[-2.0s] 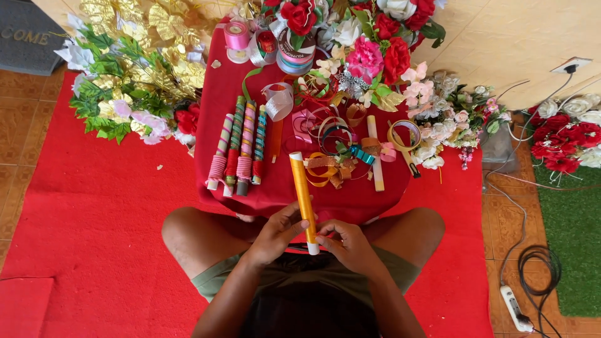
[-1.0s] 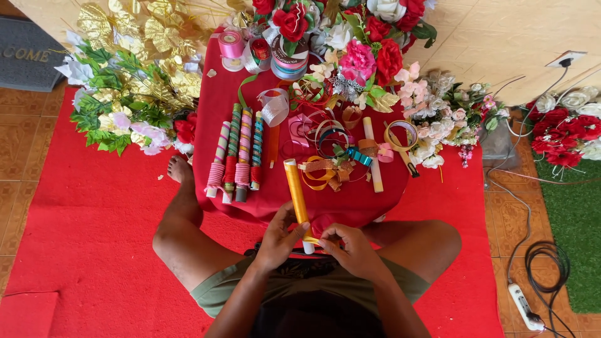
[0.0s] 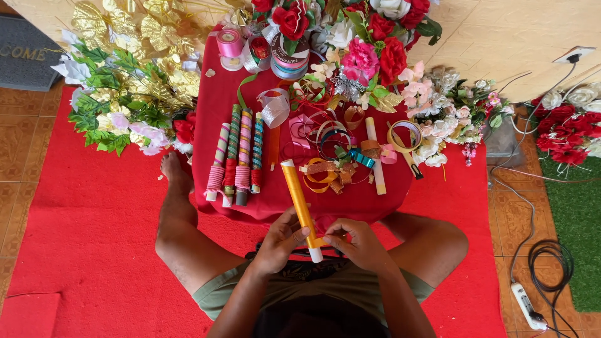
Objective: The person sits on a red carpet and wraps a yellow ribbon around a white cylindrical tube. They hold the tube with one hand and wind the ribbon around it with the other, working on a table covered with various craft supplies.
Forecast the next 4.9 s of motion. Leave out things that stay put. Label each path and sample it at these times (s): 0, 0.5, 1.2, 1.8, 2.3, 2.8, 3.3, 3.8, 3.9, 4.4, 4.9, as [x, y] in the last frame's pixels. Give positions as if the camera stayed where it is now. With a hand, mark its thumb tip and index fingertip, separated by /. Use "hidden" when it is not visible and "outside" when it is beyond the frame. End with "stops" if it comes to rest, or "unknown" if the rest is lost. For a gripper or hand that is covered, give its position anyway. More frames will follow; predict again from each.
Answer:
white tube wrapped in yellow ribbon: [301, 211] [302, 211] [299, 221] [296, 217] [291, 213] [285, 211] [281, 211] [285, 212] [285, 211] [284, 214] [282, 218]
left hand: [307, 228]/[308, 207] [309, 229]/[311, 206] [310, 236]/[309, 216] [312, 225]/[311, 211] [310, 218]/[305, 204] [306, 215]/[299, 203] [302, 216]/[296, 204] [307, 218]/[302, 207] [307, 219]/[302, 207] [307, 223]/[304, 210] [305, 229]/[303, 215]
right hand: [323, 236]/[324, 238] [324, 236]/[325, 238] [325, 237]/[330, 234] [332, 237]/[332, 230] [322, 222]/[318, 216] [319, 226]/[310, 220] [325, 235]/[313, 232] [348, 232]/[323, 222] [352, 233]/[325, 221] [325, 228]/[321, 213] [325, 233]/[320, 219]

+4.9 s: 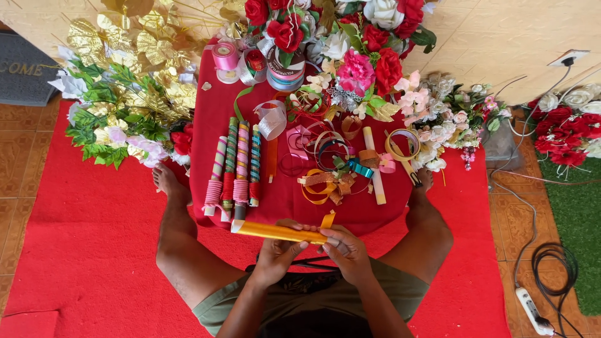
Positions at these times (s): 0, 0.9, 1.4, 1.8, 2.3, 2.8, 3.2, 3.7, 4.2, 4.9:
left hand: [306, 244]/[303, 230] [311, 244]/[310, 230] [307, 245]/[307, 222] [306, 244]/[303, 214] [302, 247]/[307, 224] [319, 246]/[312, 226] [316, 242]/[312, 230] [309, 243]/[305, 226] [311, 243]/[305, 219] [310, 243]/[305, 218]
right hand: [326, 246]/[320, 231] [325, 249]/[322, 236] [323, 251]/[319, 239] [322, 250]/[320, 238] [322, 250]/[319, 240] [320, 248]/[318, 236] [321, 251]/[315, 238] [328, 244]/[319, 241] stops

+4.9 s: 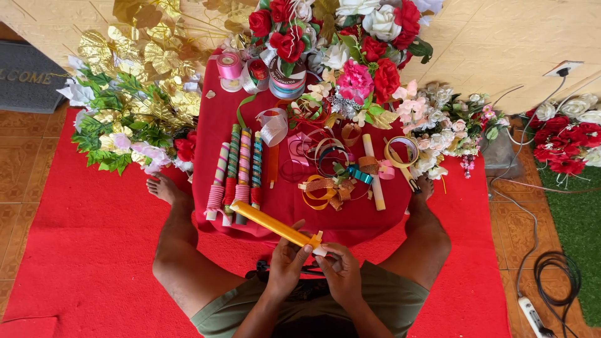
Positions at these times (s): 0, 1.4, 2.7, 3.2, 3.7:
white tube wrapped in yellow ribbon: [278, 228] [285, 236] [279, 239] [278, 240] [274, 240]
left hand: [310, 248]/[305, 223] [316, 255]/[319, 244] [314, 253]/[310, 243] [314, 254]/[306, 244] [313, 255]/[306, 237]
right hand: [320, 259]/[322, 247] [328, 265]/[328, 261] [321, 266]/[319, 264] [323, 268]/[323, 269] [324, 262]/[324, 255]

